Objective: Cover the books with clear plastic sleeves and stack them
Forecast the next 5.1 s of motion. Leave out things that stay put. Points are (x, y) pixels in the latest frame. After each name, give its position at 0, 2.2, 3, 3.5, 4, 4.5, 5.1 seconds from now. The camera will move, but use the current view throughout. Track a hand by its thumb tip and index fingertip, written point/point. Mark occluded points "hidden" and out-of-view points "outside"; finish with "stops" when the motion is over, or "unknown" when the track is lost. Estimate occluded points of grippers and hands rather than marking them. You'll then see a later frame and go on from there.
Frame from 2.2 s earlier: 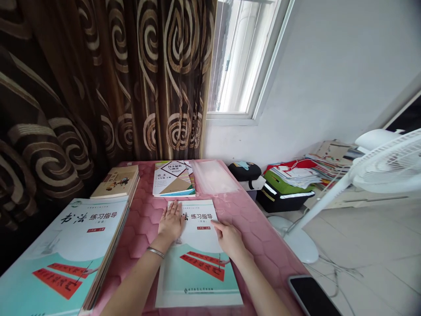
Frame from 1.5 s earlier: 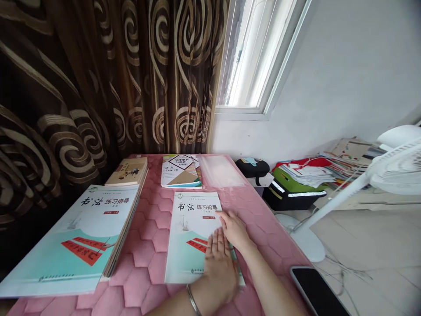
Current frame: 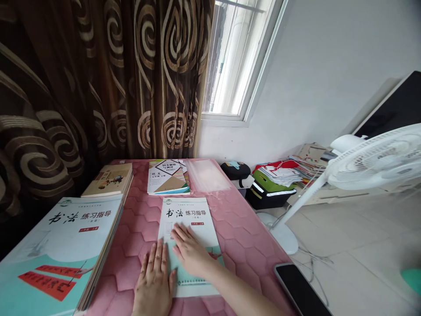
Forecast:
white and teal calligraphy book: (192, 233) (189, 243) (192, 242) (191, 242) (192, 241) (176, 222) (186, 247)
clear plastic book sleeve: (192, 233) (189, 243) (192, 242) (191, 242) (192, 241) (176, 222) (186, 247)
left hand: (169, 269)/(167, 244) (161, 216)/(159, 210) (173, 223)/(172, 212) (175, 219)/(171, 207) (163, 227)/(163, 215) unknown
right hand: (173, 247)/(170, 230) (211, 221)/(213, 214) (214, 220)/(213, 228) (214, 222)/(212, 228) (207, 221)/(203, 221) (209, 230)/(196, 228) (201, 278)/(190, 268)

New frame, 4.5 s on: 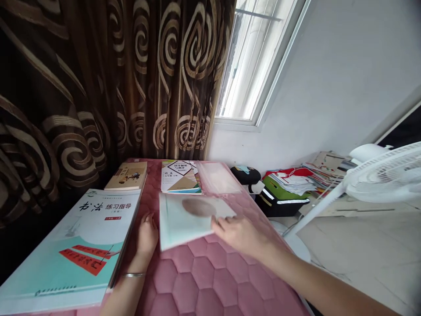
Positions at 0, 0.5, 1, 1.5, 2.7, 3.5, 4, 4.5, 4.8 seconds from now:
white and teal calligraphy book: (192, 218) (199, 244) (200, 246) (198, 247) (201, 246) (203, 245) (204, 239) stops
clear plastic book sleeve: (192, 218) (199, 244) (200, 246) (198, 233) (193, 194) (196, 199) stops
right hand: (224, 228)/(212, 225) (214, 274)/(204, 263) (216, 280)/(206, 266) (219, 245)/(221, 257) (198, 178)/(198, 175) (201, 305)/(183, 253) (197, 293)/(183, 254) (201, 293)/(184, 254) (200, 292)/(185, 256)

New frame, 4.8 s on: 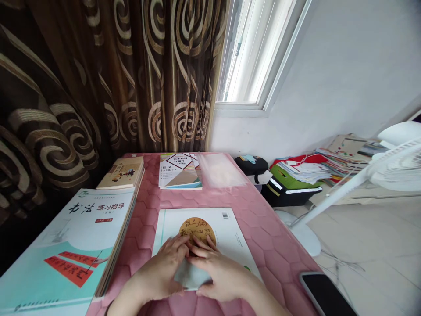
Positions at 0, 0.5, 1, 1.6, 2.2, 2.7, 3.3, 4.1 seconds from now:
white and teal calligraphy book: (202, 240) (199, 245) (198, 251) (203, 249) (209, 248) stops
left hand: (181, 293)/(192, 259) (172, 240)/(170, 245) (164, 225)/(160, 223) (165, 222)/(161, 222) (160, 205)/(161, 204) (170, 191)/(166, 193) (164, 214)/(160, 201) (169, 215)/(164, 199)
right hand: (197, 300)/(182, 260) (198, 261)/(197, 269) (205, 224)/(213, 239) (173, 241)/(169, 225) (175, 241)/(171, 228) (177, 239)/(171, 227) (175, 242)/(171, 229) (173, 241)/(170, 230)

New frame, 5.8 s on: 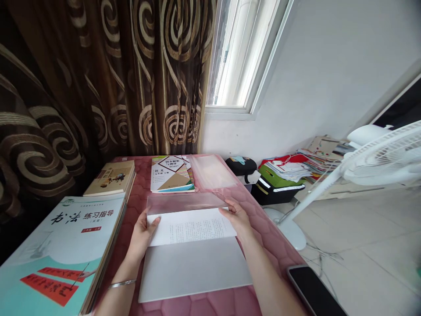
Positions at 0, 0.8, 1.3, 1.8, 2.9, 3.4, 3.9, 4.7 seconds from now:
white and teal calligraphy book: (193, 251) (194, 253) (194, 252) (186, 260) (193, 252) stops
left hand: (159, 217)/(153, 203) (160, 219)/(153, 212) (157, 216)/(154, 213) (156, 216)/(154, 213) (157, 215)/(155, 215) (157, 216)/(155, 215) (158, 215)/(155, 215) (158, 216)/(152, 212)
right hand: (220, 208)/(223, 199) (222, 212)/(223, 207) (223, 212)/(224, 206) (174, 242)/(173, 231) (226, 212)/(232, 225) (222, 214)/(225, 213) (224, 213)/(225, 215) (225, 211)/(227, 216)

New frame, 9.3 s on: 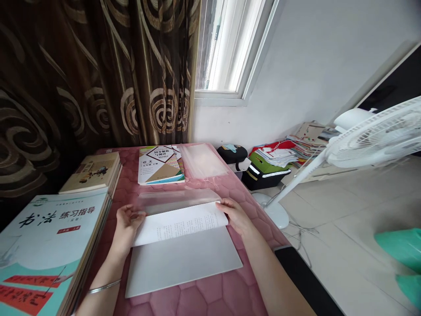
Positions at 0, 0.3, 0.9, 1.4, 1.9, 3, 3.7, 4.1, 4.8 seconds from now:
left hand: (146, 212)/(132, 207) (145, 212)/(140, 221) (146, 214)/(137, 226) (147, 214)/(142, 221) (146, 216)/(138, 226) (147, 218)/(139, 228) (147, 218)/(138, 228) (147, 214)/(143, 222) (144, 214)/(140, 214)
right hand: (216, 203)/(219, 207) (216, 200)/(220, 206) (217, 198)/(220, 203) (218, 200)/(219, 204) (218, 200)/(220, 205) (218, 201)/(219, 206) (219, 201)/(219, 205) (218, 201)/(219, 206) (207, 206)/(206, 195)

